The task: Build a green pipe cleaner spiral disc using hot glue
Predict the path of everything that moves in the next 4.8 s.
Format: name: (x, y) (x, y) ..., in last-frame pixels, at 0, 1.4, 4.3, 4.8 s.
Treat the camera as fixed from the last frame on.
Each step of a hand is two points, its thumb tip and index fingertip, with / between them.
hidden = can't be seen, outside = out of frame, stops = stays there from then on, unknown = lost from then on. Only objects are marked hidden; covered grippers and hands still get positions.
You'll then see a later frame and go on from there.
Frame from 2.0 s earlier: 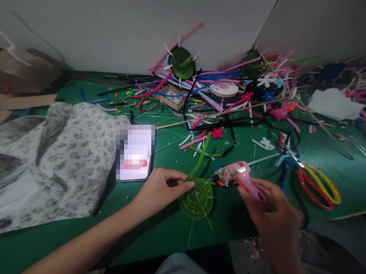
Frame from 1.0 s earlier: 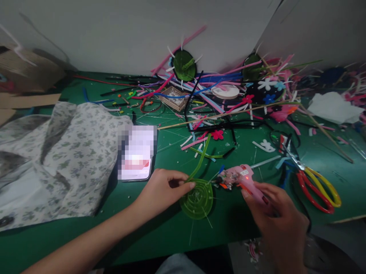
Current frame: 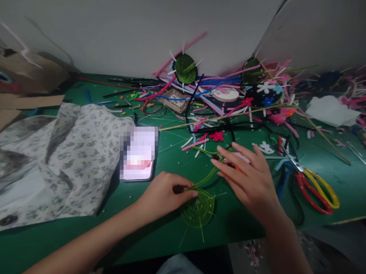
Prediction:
green pipe cleaner spiral disc: (198, 207) (198, 203) (215, 202) (187, 184)
left hand: (197, 192)/(192, 198) (196, 187)/(198, 185) unknown
right hand: (227, 170)/(214, 164) (207, 215)/(209, 207) (225, 197)/(222, 184) (194, 175)/(190, 169)

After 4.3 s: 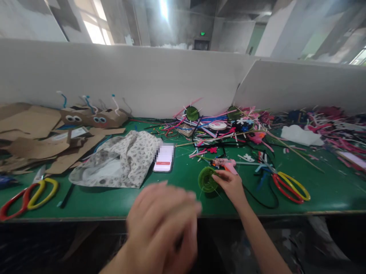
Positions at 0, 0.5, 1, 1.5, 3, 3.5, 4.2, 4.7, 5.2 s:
green pipe cleaner spiral disc: (208, 180) (191, 169) (191, 172) (192, 170) (193, 169) (193, 172) stops
pink hot glue gun: (228, 165) (228, 165) (228, 165) (228, 165) (226, 162) (222, 159) (217, 161) stops
left hand: (188, 218)/(200, 208) (186, 160)/(189, 152) (192, 169)/(192, 163) (192, 166)/(193, 160) (190, 164)/(189, 160) (191, 166)/(190, 162) stops
right hand: (213, 174)/(213, 170) (196, 164)/(193, 161) (195, 165)/(193, 161) (196, 165)/(194, 160) (221, 159)/(224, 154) (221, 163)/(225, 157) (216, 165)/(219, 157) stops

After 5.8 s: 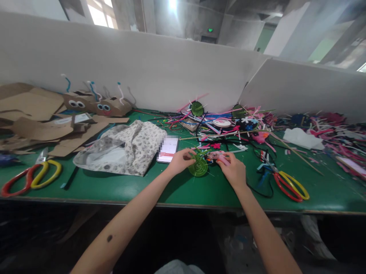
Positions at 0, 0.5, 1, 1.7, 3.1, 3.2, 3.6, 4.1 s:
green pipe cleaner spiral disc: (198, 166) (198, 166) (199, 167) (199, 168) (200, 169) (199, 169) (198, 169) (208, 168)
left hand: (195, 161)/(196, 156) (195, 161)/(195, 156) (195, 161)/(196, 156) (197, 162)/(197, 157) (196, 164)/(197, 160) (196, 164)/(197, 161) (196, 164)/(197, 161) (198, 163)/(201, 163)
right hand: (219, 160)/(223, 155) (218, 161)/(225, 156) (218, 161)/(225, 156) (220, 159)/(226, 156) (213, 165)/(211, 166) (213, 166)/(211, 168) (207, 168)/(208, 170) (211, 159)/(210, 160)

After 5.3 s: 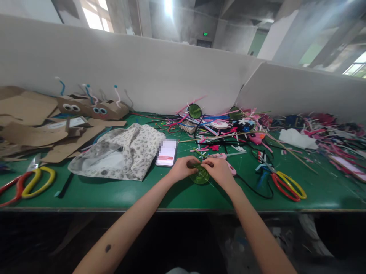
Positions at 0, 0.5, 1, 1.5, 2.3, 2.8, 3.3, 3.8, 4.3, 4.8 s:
right hand: (203, 164)/(201, 166) (219, 161)/(225, 154) (220, 162)/(223, 155) (218, 163)/(220, 156) (218, 163)/(220, 156) (218, 163)/(219, 155) (217, 163)/(219, 156) (217, 163)/(220, 156) (217, 163)/(221, 156) (222, 161)/(226, 155)

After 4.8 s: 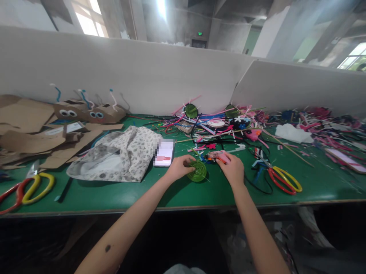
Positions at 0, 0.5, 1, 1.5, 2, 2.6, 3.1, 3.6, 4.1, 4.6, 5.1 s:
right hand: (218, 158)/(223, 153) (209, 159)/(203, 160) (205, 159)/(201, 161) (206, 161)/(201, 163) (203, 166)/(202, 163) stops

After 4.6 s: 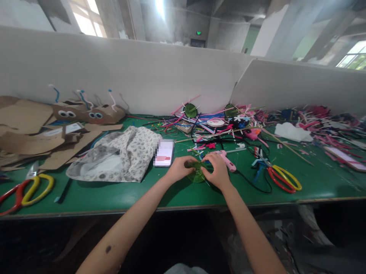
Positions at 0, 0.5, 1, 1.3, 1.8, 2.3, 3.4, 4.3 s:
right hand: (204, 167)/(203, 163) (203, 167)/(202, 163) (204, 167)/(202, 163) (204, 166)/(202, 163) (207, 167)/(205, 155) (210, 159)/(212, 156) (215, 157)/(217, 153) (217, 160)/(218, 156)

